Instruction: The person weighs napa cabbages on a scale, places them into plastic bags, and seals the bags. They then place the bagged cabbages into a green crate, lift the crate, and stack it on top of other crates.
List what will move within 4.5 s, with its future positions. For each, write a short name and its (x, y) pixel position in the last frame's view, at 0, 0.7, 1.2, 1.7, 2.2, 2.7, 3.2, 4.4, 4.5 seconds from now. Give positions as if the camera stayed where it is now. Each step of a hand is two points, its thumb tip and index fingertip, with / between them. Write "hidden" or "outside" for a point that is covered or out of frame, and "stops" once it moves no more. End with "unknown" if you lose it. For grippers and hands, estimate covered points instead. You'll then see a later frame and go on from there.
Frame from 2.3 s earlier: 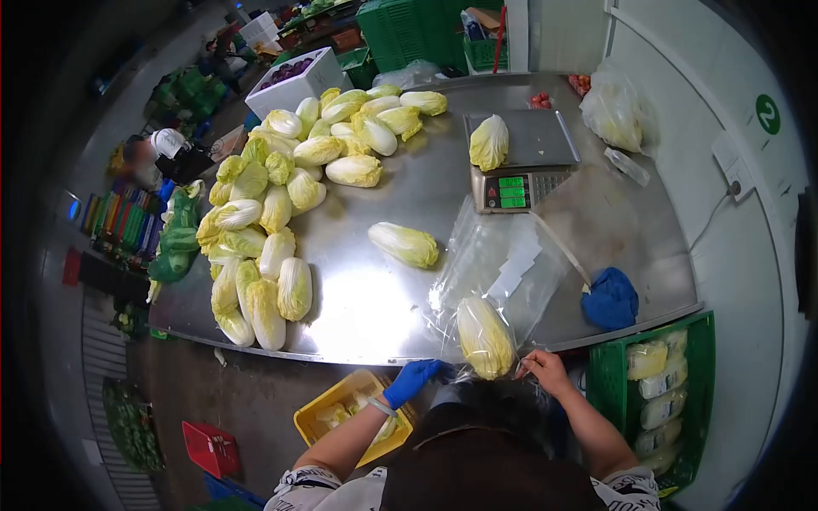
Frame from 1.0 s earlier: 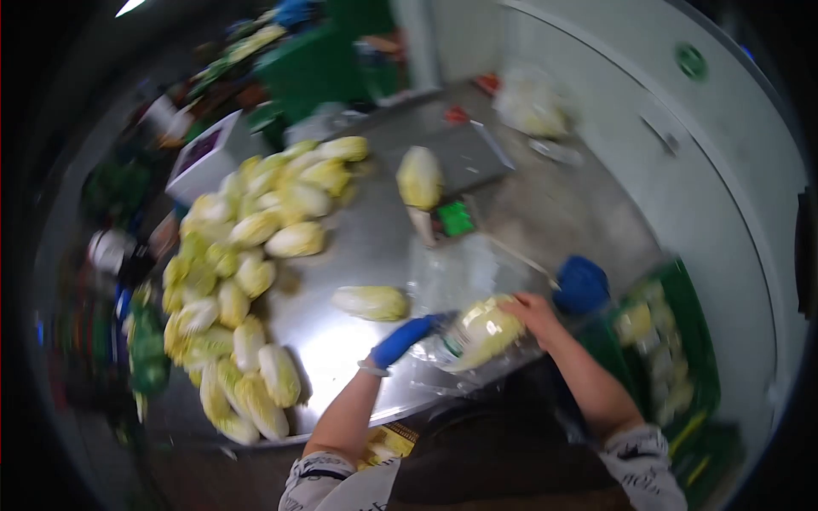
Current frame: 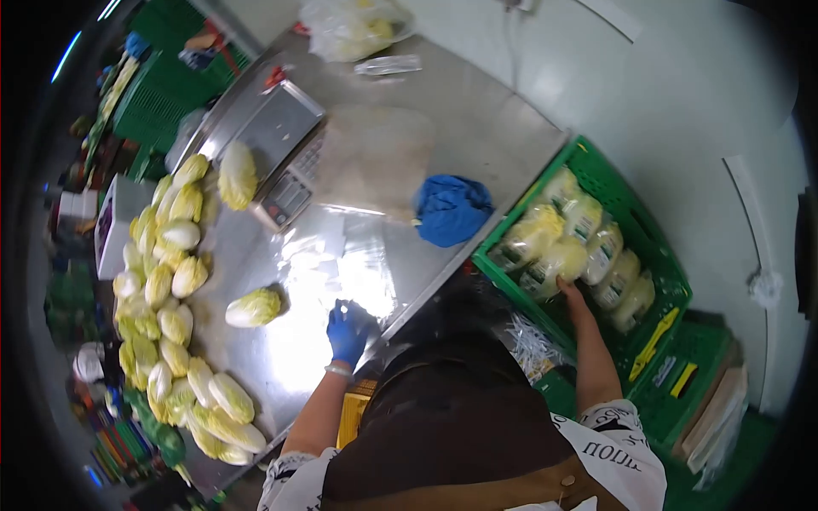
yellow napa cabbage: (236, 175) (236, 175) (236, 175) (260, 188) (349, 280) (389, 285) (364, 298) (268, 293) (274, 287)
long pale napa cabbage: (254, 308) (254, 308) (254, 308) (238, 308) (240, 187) (222, 184) (221, 245) (268, 351) (268, 351)
translucent plastic sheet: (373, 162) (333, 181) (315, 289) stops
left hand: (367, 326)/(352, 302) (313, 325)/(313, 301) (254, 333)/(263, 332) (226, 308)/(229, 301) (243, 184)/(228, 166) (231, 193)/(196, 177) (226, 260)/(209, 241) (155, 363)/(145, 359) (160, 380)/(147, 370)
right hand: (560, 276)/(559, 270) (344, 241)/(350, 239) (221, 200)/(229, 163) (258, 194)/(261, 168) (355, 296)/(359, 260) (404, 294)/(389, 288) (369, 306)/(359, 300) (255, 293)/(269, 293) (262, 285)/(274, 289)

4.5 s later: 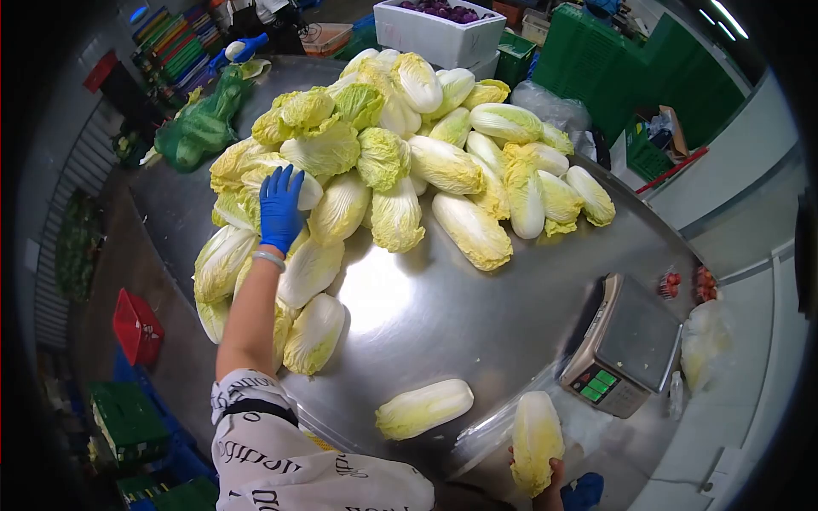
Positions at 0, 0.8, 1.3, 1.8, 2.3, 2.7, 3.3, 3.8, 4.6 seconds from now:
yellow napa cabbage: (537, 442) (515, 474) (542, 496) (565, 504) (556, 490) (535, 468) (544, 477) outside outside
yellow-green napa cabbage: (284, 183) (481, 328) (627, 346) (638, 376) (613, 439) (525, 466) (530, 475) outside outside
translucent plastic sheet: (533, 467) (533, 467) (533, 467) (533, 467) (533, 467) (533, 467) (525, 473) outside outside
clear plastic bag: hidden hidden hidden hidden hidden (555, 431) (555, 431) (555, 431) (552, 467)
left hand: (294, 201)/(303, 172) (482, 307)/(493, 297) (630, 372)/(647, 331) (624, 385)/(664, 361) (621, 438)/(621, 411) (522, 465)/(527, 443) (544, 467)/(526, 459) (502, 506)/(509, 503) outside
right hand: (555, 457)/(532, 437) (528, 496)/(511, 476) outside/(540, 502) outside/(565, 509) outside/(566, 488) (525, 487)/(557, 469) (536, 472)/(559, 456) outside outside

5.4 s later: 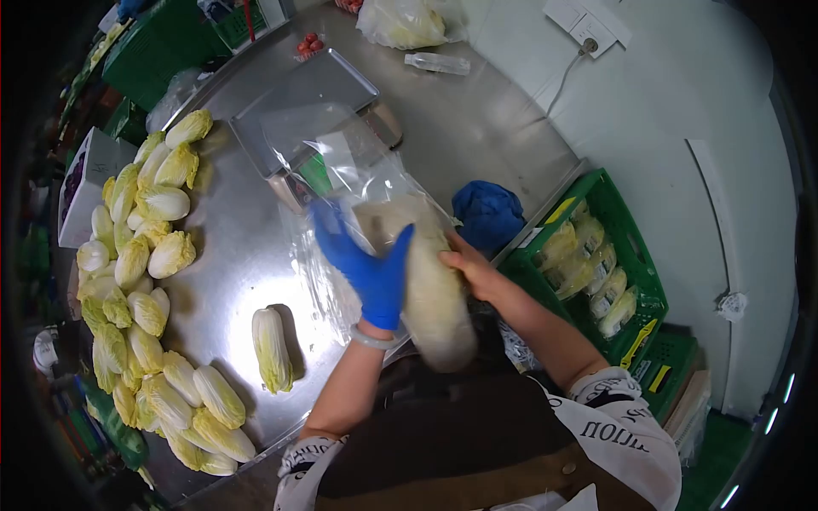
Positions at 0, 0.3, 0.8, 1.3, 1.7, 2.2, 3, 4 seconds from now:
yellow napa cabbage: (438, 278) (394, 289) (406, 312) (398, 322) (391, 307) (373, 296) (367, 287) (404, 322)
yellow-green napa cabbage: (417, 287) (349, 307) (367, 335) (364, 337) (362, 320) (353, 312) (337, 286) (377, 325)
translucent plastic sheet: (423, 281) (372, 303) (381, 327) (385, 334) (396, 310) (397, 293) (369, 285) (403, 328)
clear plastic bag: (355, 202) (338, 228) (365, 273) (350, 300) (350, 281) (355, 286) (349, 280) (390, 316)
left hand: (401, 229)/(332, 205) (310, 261)/(346, 257) (335, 330)/(358, 324) (346, 352)/(366, 339) (336, 323)/(347, 331) (330, 319)/(340, 325) (357, 307)/(354, 278) (375, 334)/(370, 295)
right hand: (438, 254)/(433, 235) (420, 269)/(415, 242) (429, 301)/(431, 298) (442, 315)/(436, 311) (411, 299)/(414, 299) (394, 284)/(396, 286) (427, 318)/(430, 325) (437, 316)/(441, 325)

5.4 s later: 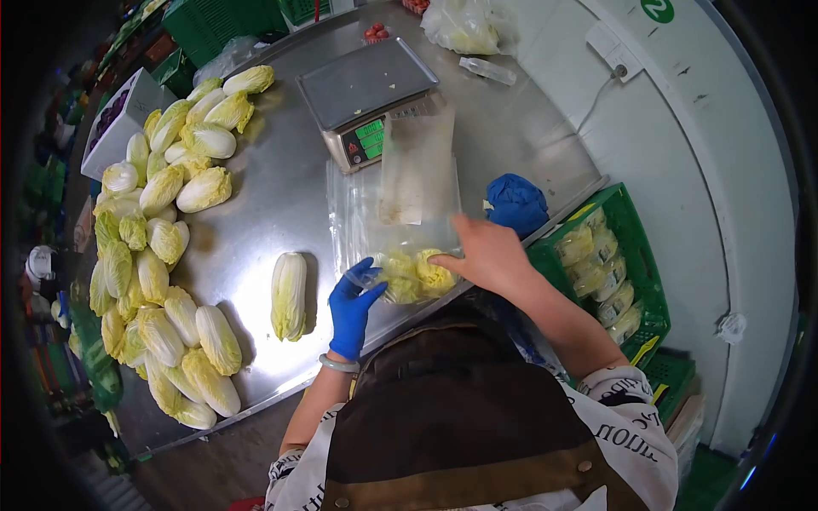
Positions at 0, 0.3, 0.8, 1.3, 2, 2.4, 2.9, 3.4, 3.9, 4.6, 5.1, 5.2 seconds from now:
yellow napa cabbage: (435, 270) (436, 273) (412, 268) (417, 293) (417, 292) (413, 289) (426, 302) (425, 303) (531, 317) (633, 325) hidden hidden
yellow-green napa cabbage: (397, 277) (389, 291) (375, 286) (392, 318) (394, 320) (392, 316) (400, 327) (398, 323) (418, 296) (618, 303) hidden hidden
translucent plastic sheet: (418, 166) (449, 185) stops
clear plastic bag: (412, 272) (411, 284) (398, 284) (413, 324) (414, 325) (413, 317) (414, 318) (412, 313) (423, 295) (621, 314) hidden hidden
left hand: (382, 284)/(373, 265) (371, 311)/(357, 297) (373, 353)/(370, 349) (386, 367)/(394, 361) (402, 378)/(408, 375) (397, 380)/(400, 370) (389, 372)/(395, 365) (375, 344)/(377, 337) (316, 290)/(319, 276) (472, 343)/(472, 328) (430, 348)/(420, 340) (412, 341)/(406, 331)
right hand: (442, 262)/(461, 234) (464, 247)/(474, 265) (462, 298)/(474, 304) (458, 365)/(461, 354) (413, 388)/(414, 381) (557, 368)/(555, 363) (467, 315)/(466, 317) (458, 302)/(464, 290) (444, 301)/(435, 281) (636, 317)/(636, 304) (593, 253)/(598, 241) (548, 226)/(557, 208)

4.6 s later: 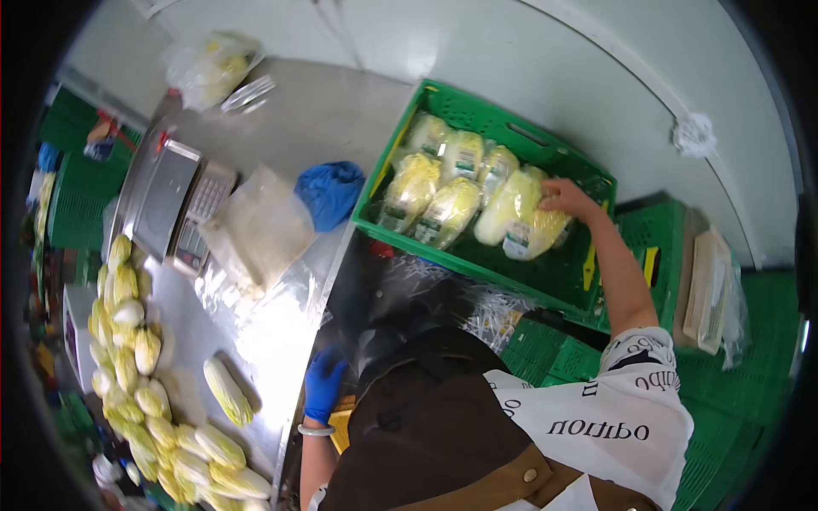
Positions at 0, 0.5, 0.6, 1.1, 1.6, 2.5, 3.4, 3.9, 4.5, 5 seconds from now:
long pale napa cabbage: (227, 391) (227, 391) (227, 391) (227, 391) (167, 341) (153, 219) (234, 307) (256, 310) (292, 288) (304, 327)
translucent plastic sheet: (258, 231) (258, 231) (258, 231) (250, 275) (241, 318) (241, 318) (241, 318) (255, 314) (306, 278) (322, 322)
plump yellow napa cabbage: (147, 351) (147, 351) (147, 351) (147, 351) (147, 351) (142, 342) (152, 236) stops
clear plastic bag: hidden hidden hidden hidden hidden (264, 263) (264, 263) (264, 263) (279, 286) (275, 280)
left hand: (342, 363)/(336, 348) (323, 381)/(318, 375) (304, 384)/(300, 376) (230, 401)/(199, 406) (169, 384)/(159, 369) (135, 349)/(140, 333) (171, 322)/(173, 319) (230, 341)/(239, 329) (278, 336)/(275, 329) (256, 315)/(256, 312)
right hand: (543, 209)/(536, 192) (406, 191)/(401, 174) (329, 208)/(329, 181) (284, 272)/(284, 265) (176, 378)/(162, 341) (161, 213)/(161, 182) (240, 322)/(240, 283) (253, 291)/(265, 286) (273, 269)/(284, 260) (279, 316)/(295, 306)

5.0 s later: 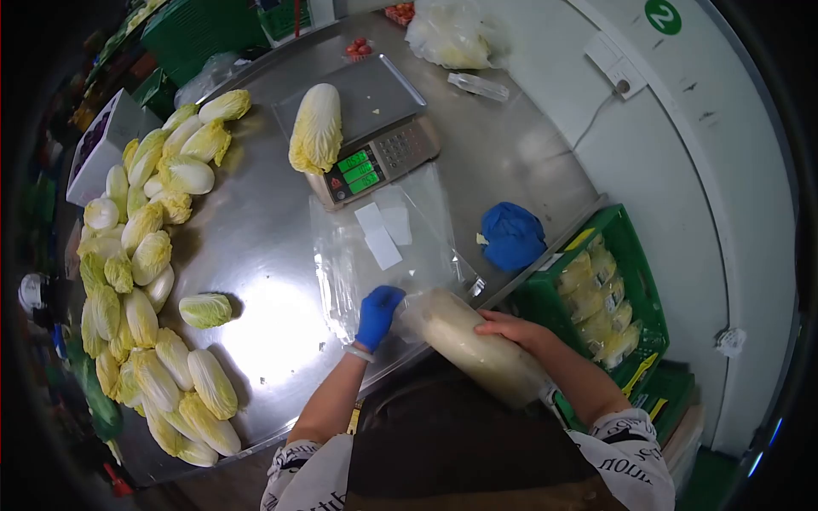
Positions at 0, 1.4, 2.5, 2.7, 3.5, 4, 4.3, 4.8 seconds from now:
long pale napa cabbage: (479, 346) (404, 336) (395, 344) (410, 350) (422, 358) (413, 352) (419, 356) (406, 354)
translucent plastic sheet: (476, 345) (416, 323) (459, 177) stops
clear plastic bag: (390, 262) (409, 325) (403, 327) (412, 339) (405, 346) (408, 351) (404, 348) (394, 349)
left hand: (398, 298)/(400, 296) (383, 383)/(390, 375) (386, 400)/(398, 393) (405, 412)/(413, 407) (425, 432)/(427, 427) (408, 431)/(401, 417) (429, 429)/(434, 415) (381, 376)/(388, 383)
right hand: (476, 329)/(466, 319) (395, 384)/(396, 370) (464, 361)/(468, 358) (475, 370)/(475, 357) (432, 438)/(431, 433) (536, 387)/(525, 377) (485, 382)/(475, 378) (443, 349)/(451, 361)

